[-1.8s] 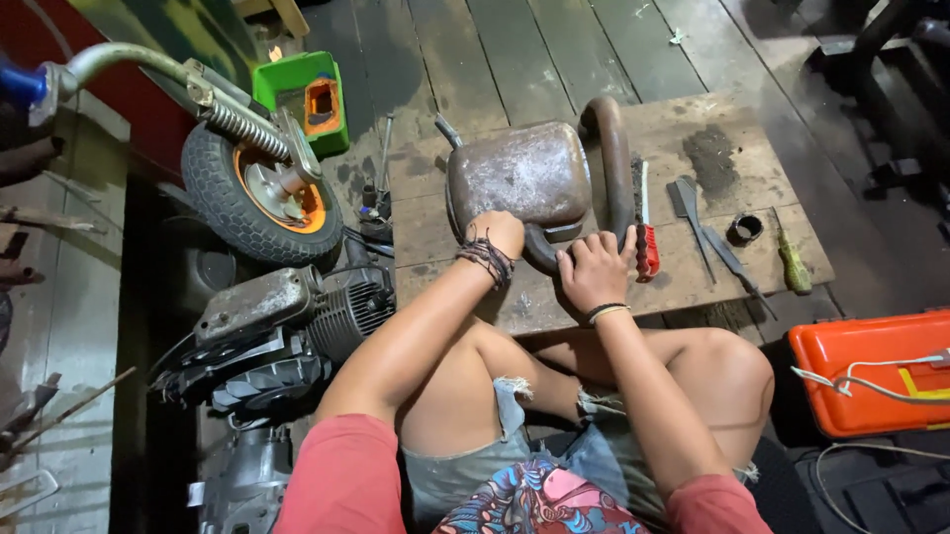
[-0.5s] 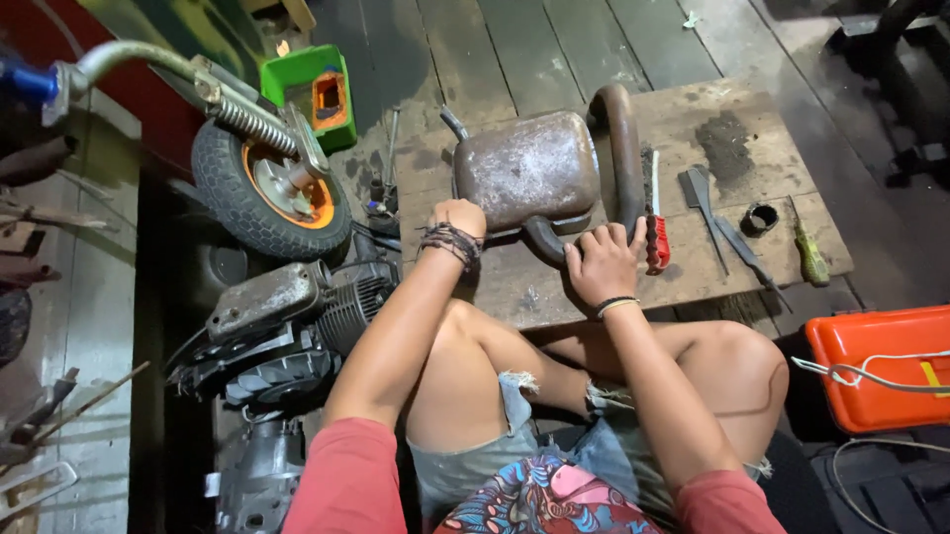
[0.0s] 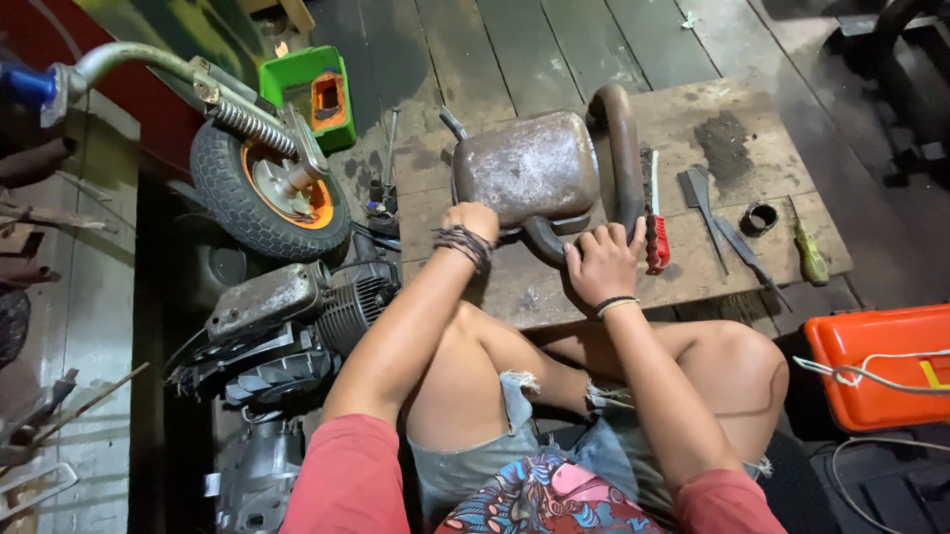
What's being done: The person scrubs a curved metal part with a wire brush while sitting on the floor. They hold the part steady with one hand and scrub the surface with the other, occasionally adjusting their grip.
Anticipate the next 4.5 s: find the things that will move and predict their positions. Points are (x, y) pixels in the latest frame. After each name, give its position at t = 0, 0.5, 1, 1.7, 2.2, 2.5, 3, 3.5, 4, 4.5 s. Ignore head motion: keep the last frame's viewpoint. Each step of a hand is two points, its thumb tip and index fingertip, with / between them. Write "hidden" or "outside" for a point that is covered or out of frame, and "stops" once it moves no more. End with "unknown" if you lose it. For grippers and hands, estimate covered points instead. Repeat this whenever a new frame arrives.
small thin metal scrubbing tool: (508, 231) (527, 221) (524, 227) (539, 193) (584, 190) (594, 213) (595, 216) (573, 219) stops
left hand: (484, 221)/(484, 229) (511, 223)/(505, 230) (515, 233)/(507, 238) (533, 207)/(531, 218) (571, 207)/(571, 211) (545, 196)/(538, 171) (548, 209)/(542, 181) (544, 209)/(537, 184) (558, 191)/(543, 162) (557, 201)/(541, 176)
right hand: (567, 248)/(583, 250) (567, 248)/(585, 251) (566, 248)/(583, 251) (573, 243)/(580, 238) (586, 212)/(587, 203) (605, 218)/(608, 215) (616, 221)/(630, 217) (585, 210)/(600, 204) (585, 213)/(603, 210) (589, 211)/(607, 211)

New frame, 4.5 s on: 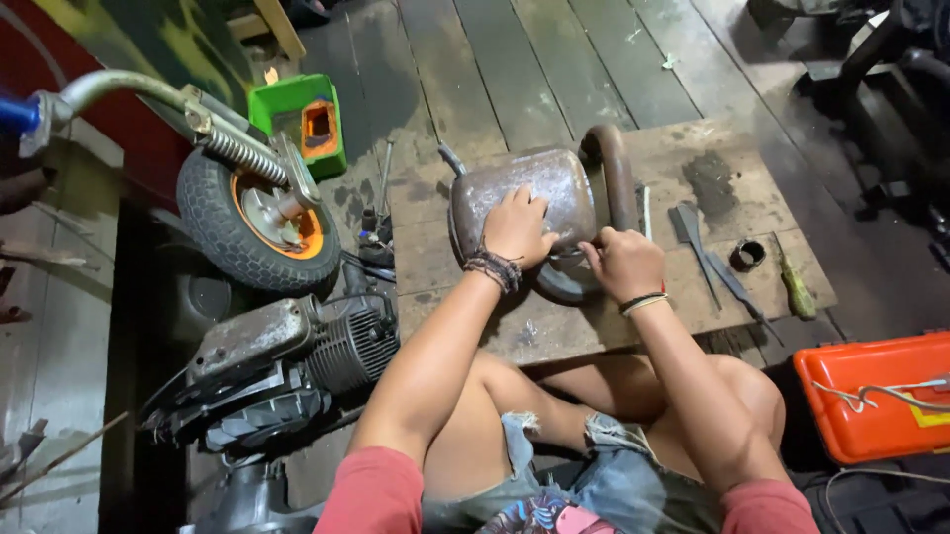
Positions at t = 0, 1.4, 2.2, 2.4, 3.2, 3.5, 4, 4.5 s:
small thin metal scrubbing tool: (570, 255) (617, 239) (565, 256) (601, 249) (562, 255) (580, 253) (563, 251) (598, 243)
right hand: (586, 248)/(603, 248) (630, 242)/(647, 250) (578, 256)/(597, 260) (619, 249)/(635, 258) (581, 254)/(595, 258) (601, 250)/(615, 253) (561, 253)/(568, 244) (606, 235)/(607, 233)

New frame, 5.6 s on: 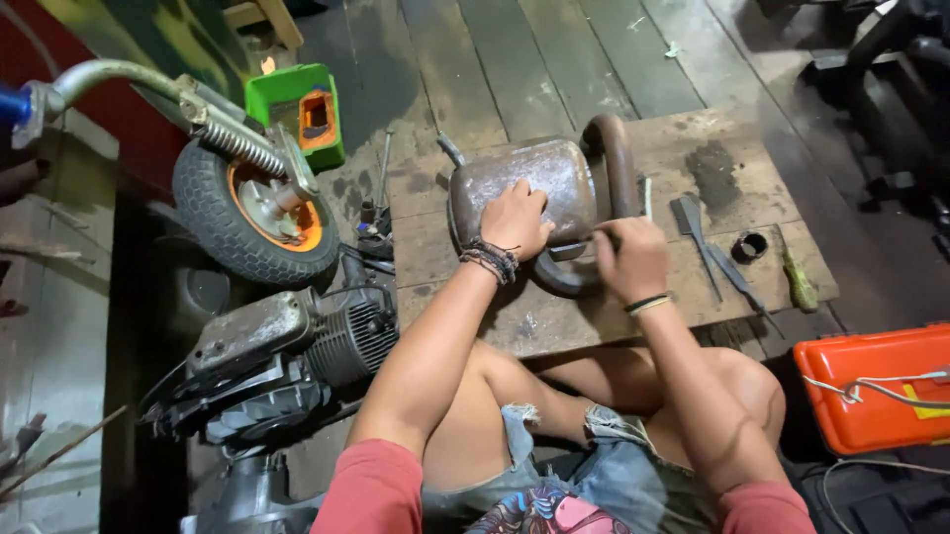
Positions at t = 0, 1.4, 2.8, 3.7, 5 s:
small thin metal scrubbing tool: (594, 237) (560, 249) (596, 236) (576, 240) (641, 227)
left hand: (552, 227)/(538, 210) (554, 232)/(539, 212) (557, 230)/(540, 210) (558, 235)/(540, 213) (588, 254)/(584, 218)
right hand: (599, 233)/(597, 230) (567, 253)/(567, 247) (606, 239)/(605, 235) (596, 234)/(595, 230) (640, 228)/(643, 224)

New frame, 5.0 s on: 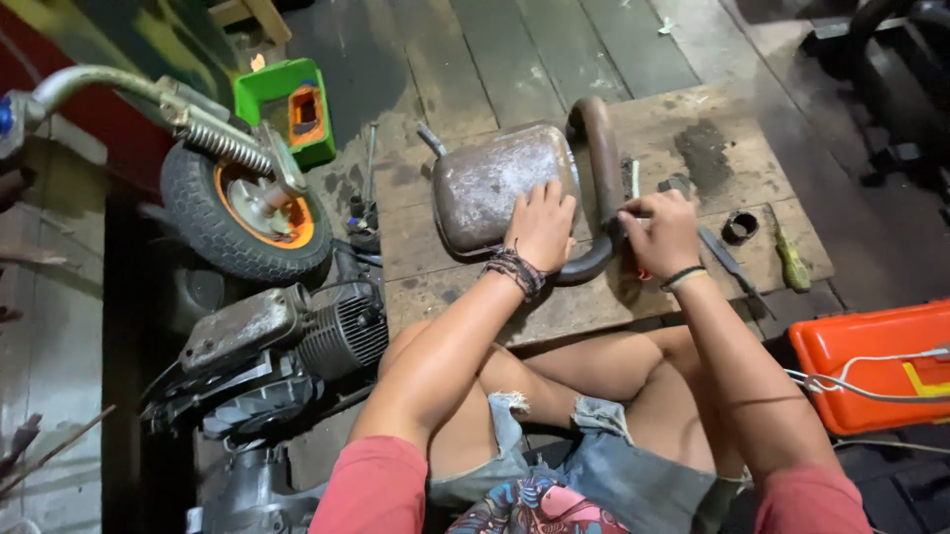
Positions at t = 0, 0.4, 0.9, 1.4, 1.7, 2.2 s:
small thin metal scrubbing tool: (623, 214) (623, 205) (608, 198) (606, 219) (608, 217) (627, 195)
right hand: (623, 215)/(625, 210) (631, 200)/(636, 196) (619, 194)/(622, 191) (606, 220)/(612, 216) (613, 215)/(615, 212) (643, 193)/(637, 194)

